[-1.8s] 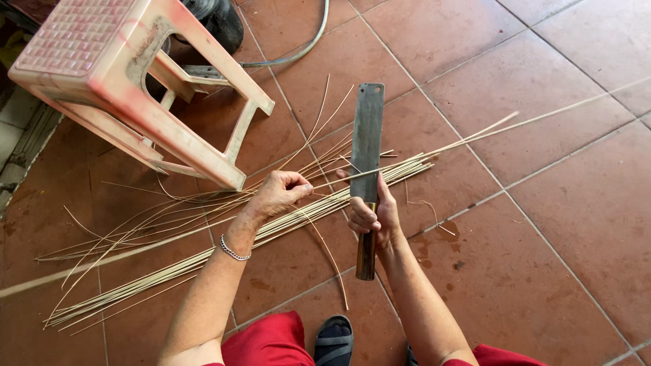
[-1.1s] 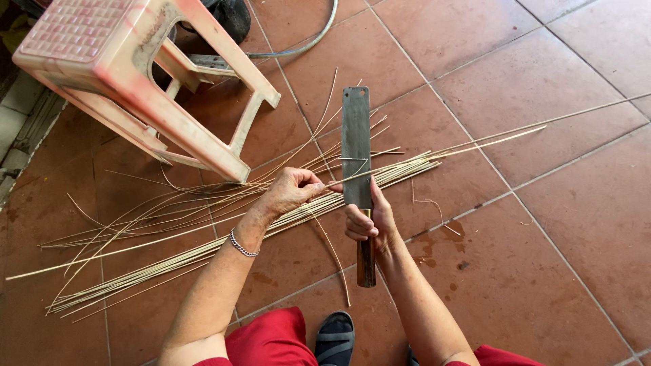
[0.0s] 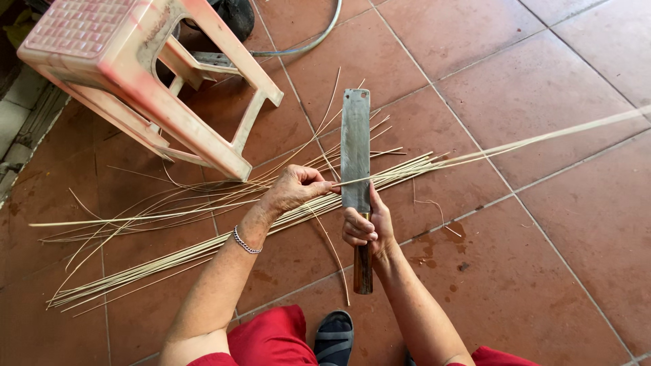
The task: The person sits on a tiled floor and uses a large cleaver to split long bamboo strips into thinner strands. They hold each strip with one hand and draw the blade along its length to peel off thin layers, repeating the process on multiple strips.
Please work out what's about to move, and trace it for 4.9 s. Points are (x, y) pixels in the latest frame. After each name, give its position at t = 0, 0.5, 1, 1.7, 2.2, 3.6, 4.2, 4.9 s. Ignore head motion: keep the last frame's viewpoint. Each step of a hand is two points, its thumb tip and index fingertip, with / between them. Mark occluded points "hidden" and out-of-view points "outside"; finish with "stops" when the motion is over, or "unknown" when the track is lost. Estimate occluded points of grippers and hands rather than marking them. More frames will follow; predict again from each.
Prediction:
large cleaver with wooden handle: (356, 175) (350, 174) (359, 177) (352, 177) (350, 181) (342, 180) (360, 177) (351, 183)
left hand: (332, 186)/(326, 193) (333, 186)/(326, 198) (325, 192)/(317, 200) (316, 187)/(308, 198) (331, 191)/(317, 198) (325, 188)/(318, 197) (319, 188)/(312, 196) (326, 192)/(319, 199)
right hand: (374, 182)/(332, 188) (370, 179)/(352, 216) (377, 181)/(330, 187) (372, 183)/(333, 182) (368, 185)/(330, 191) (361, 182)/(329, 192) (379, 179)/(335, 182) (367, 186)/(329, 190)

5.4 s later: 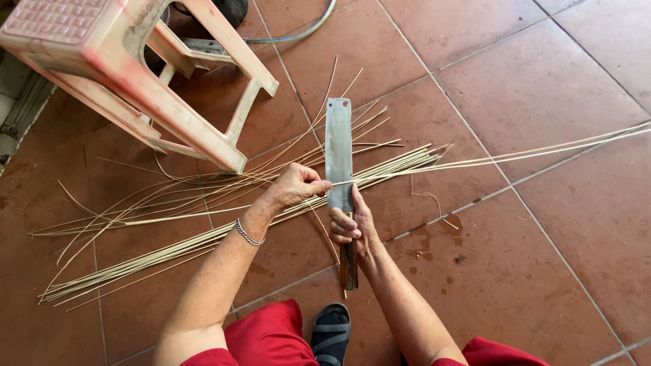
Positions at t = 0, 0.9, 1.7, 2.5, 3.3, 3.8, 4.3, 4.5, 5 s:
large cleaver with wooden handle: (340, 179) (347, 173) (357, 168) (364, 165) (359, 165) (334, 175) (310, 172) (303, 174) (286, 247)
long bamboo strip: (344, 183) (346, 180) (352, 179) (357, 176) (356, 174) (389, 171) (437, 175) (440, 159) (429, 123)
thin split bamboo strand: hidden hidden hidden hidden hidden hidden (473, 157) (463, 135) (425, 116)
left hand: (330, 185)/(323, 192) (328, 185)/(324, 190) (329, 183)/(325, 188) (329, 185)/(325, 189) (318, 182)/(317, 185) (327, 172)/(312, 154) (364, 189)/(364, 189) (361, 180)/(362, 183) (362, 146)/(366, 145)
right hand: (358, 183)/(333, 195) (366, 178)/(328, 185) (377, 176)/(332, 181) (385, 175)/(332, 182) (380, 176)/(337, 178) (356, 186)/(324, 195) (334, 198)/(325, 225) (327, 202)/(315, 224) (290, 245)/(281, 244)

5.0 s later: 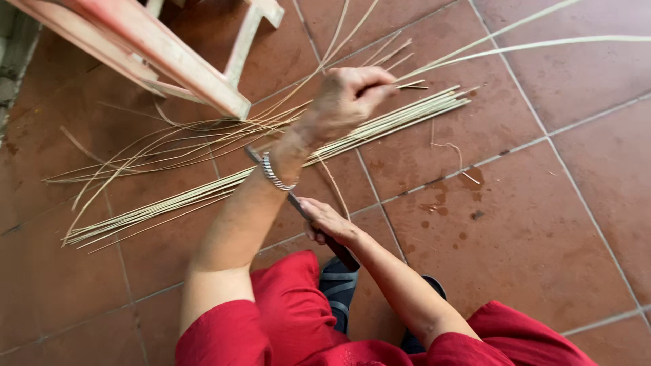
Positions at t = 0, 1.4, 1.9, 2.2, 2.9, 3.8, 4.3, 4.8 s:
large cleaver with wooden handle: (297, 203) (451, 198) (455, 223) (452, 221) (571, 164) outside (614, 178) (570, 181)
long bamboo strip: (468, 56) (423, 205) (423, 205) (423, 205) (423, 205) (396, 156) (325, 167) (403, 190)
thin split bamboo strand: (468, 48) (401, 193) stops
curved bamboo shaving: (331, 178) (332, 176) (329, 129) (329, 104) hidden hidden hidden hidden
left hand: (387, 90)/(392, 88) (324, 181)/(332, 177) (317, 130)/(322, 125) (315, 103)/(317, 103) (404, 174)/(402, 168) (405, 153)/(404, 152) (331, 162)/(331, 161) (499, 193)/(497, 195)
right hand: (302, 201)/(292, 200) (446, 205)/(458, 190) (462, 239)/(472, 217) (461, 239)/(472, 216) (584, 180)/(572, 165) outside/(640, 187) (634, 204)/(577, 180) (593, 211)/(538, 180)

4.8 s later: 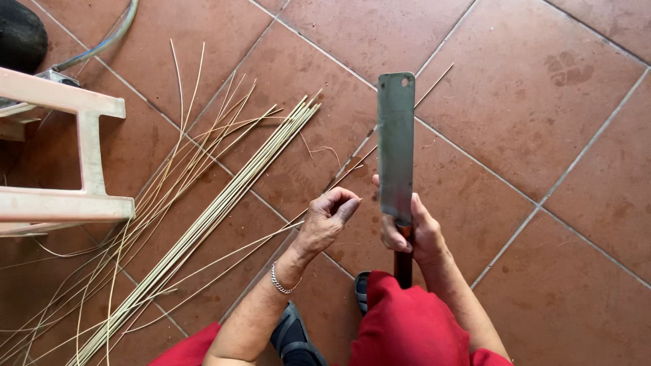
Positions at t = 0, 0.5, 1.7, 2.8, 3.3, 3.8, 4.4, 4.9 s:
large cleaver with wooden handle: (397, 173) (373, 184) (373, 189) (372, 190) (385, 183) (377, 189) (391, 185) (371, 189)
long bamboo strip: (295, 226) (285, 226) (282, 225) (282, 227) (275, 229) (282, 225) (274, 228) (280, 232)
left hand: (359, 201)/(360, 203) (351, 205)/(353, 204) (351, 211)/(351, 210) (354, 215)/(352, 215) (349, 216)/(351, 216) (355, 218)/(354, 220) (349, 218)/(348, 218) (357, 222)/(357, 223)
right hand: (421, 194)/(377, 180) (405, 205)/(361, 204) (402, 213)/(365, 220) (403, 218)/(363, 221) (409, 212)/(366, 209) (402, 215)/(356, 218) (412, 210)/(360, 211) (397, 215)/(361, 230)

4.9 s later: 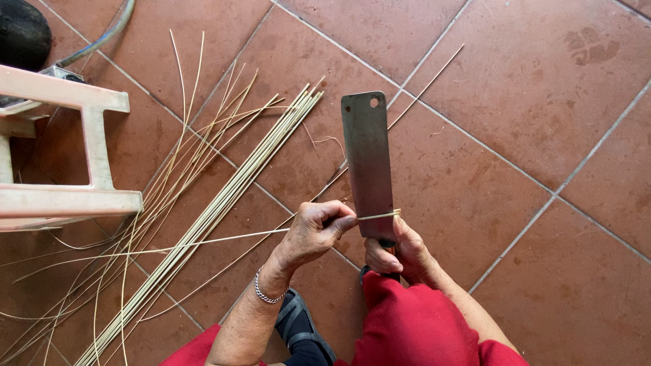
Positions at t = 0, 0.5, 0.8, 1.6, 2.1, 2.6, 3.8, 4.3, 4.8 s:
large cleaver with wooden handle: (371, 185) (382, 185) (352, 187) (371, 192) (386, 196) (490, 134) (349, 189) (371, 171) (382, 163)
long bamboo strip: (283, 231) (280, 226) (276, 235) (274, 241) (340, 273) (335, 222) (349, 203) (327, 195) (322, 193)
left hand: (358, 221)/(358, 221) (349, 221)/(347, 221) (342, 233)/(342, 226) (327, 353)/(329, 336) (342, 285)/(329, 273) (330, 229)/(315, 229) (344, 206)/(327, 206) (323, 199)/(324, 198) (317, 197)/(317, 196)
right hand: (400, 212)/(362, 228) (410, 215)/(353, 218) (399, 216)/(359, 224) (405, 341)/(379, 360) (470, 247)/(413, 273) (526, 175)/(450, 176) (375, 195)/(351, 205) (392, 172)/(373, 193) (397, 158)/(393, 188)

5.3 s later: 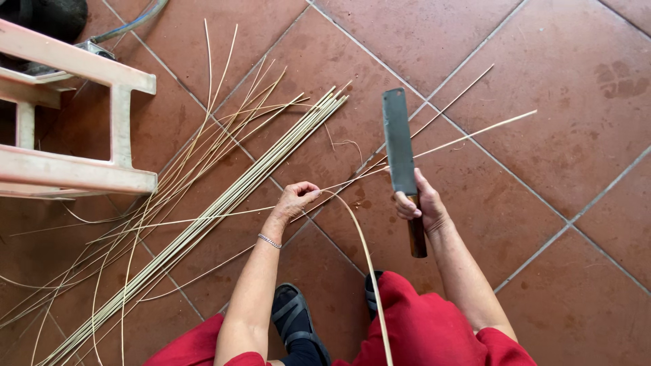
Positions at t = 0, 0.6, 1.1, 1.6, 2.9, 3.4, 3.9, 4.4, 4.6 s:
large cleaver with wooden handle: (403, 170) (369, 188) (368, 189) (366, 190) (377, 185) (370, 192) (378, 192) (372, 198) (367, 200)
long bamboo strip: (325, 190) (352, 190) (355, 200) (359, 206) (358, 205) (361, 208) (356, 207) (361, 211) (361, 211)
left hand: (320, 192)/(320, 192) (345, 194)/(345, 197) (347, 202)/(347, 204) (355, 207)/(354, 209) (347, 210)/(347, 213) (356, 208)/(350, 214) (347, 209)/(345, 212) (354, 213)/(350, 217) (356, 211)/(353, 216)
right hand: (418, 167)/(391, 179) (384, 186)/(354, 192) (390, 196)/(354, 200) (389, 201)/(365, 221) (399, 198)/(369, 214) (392, 201)/(364, 219) (398, 202)/(365, 211) (392, 207)/(360, 215) (387, 208)/(379, 239)

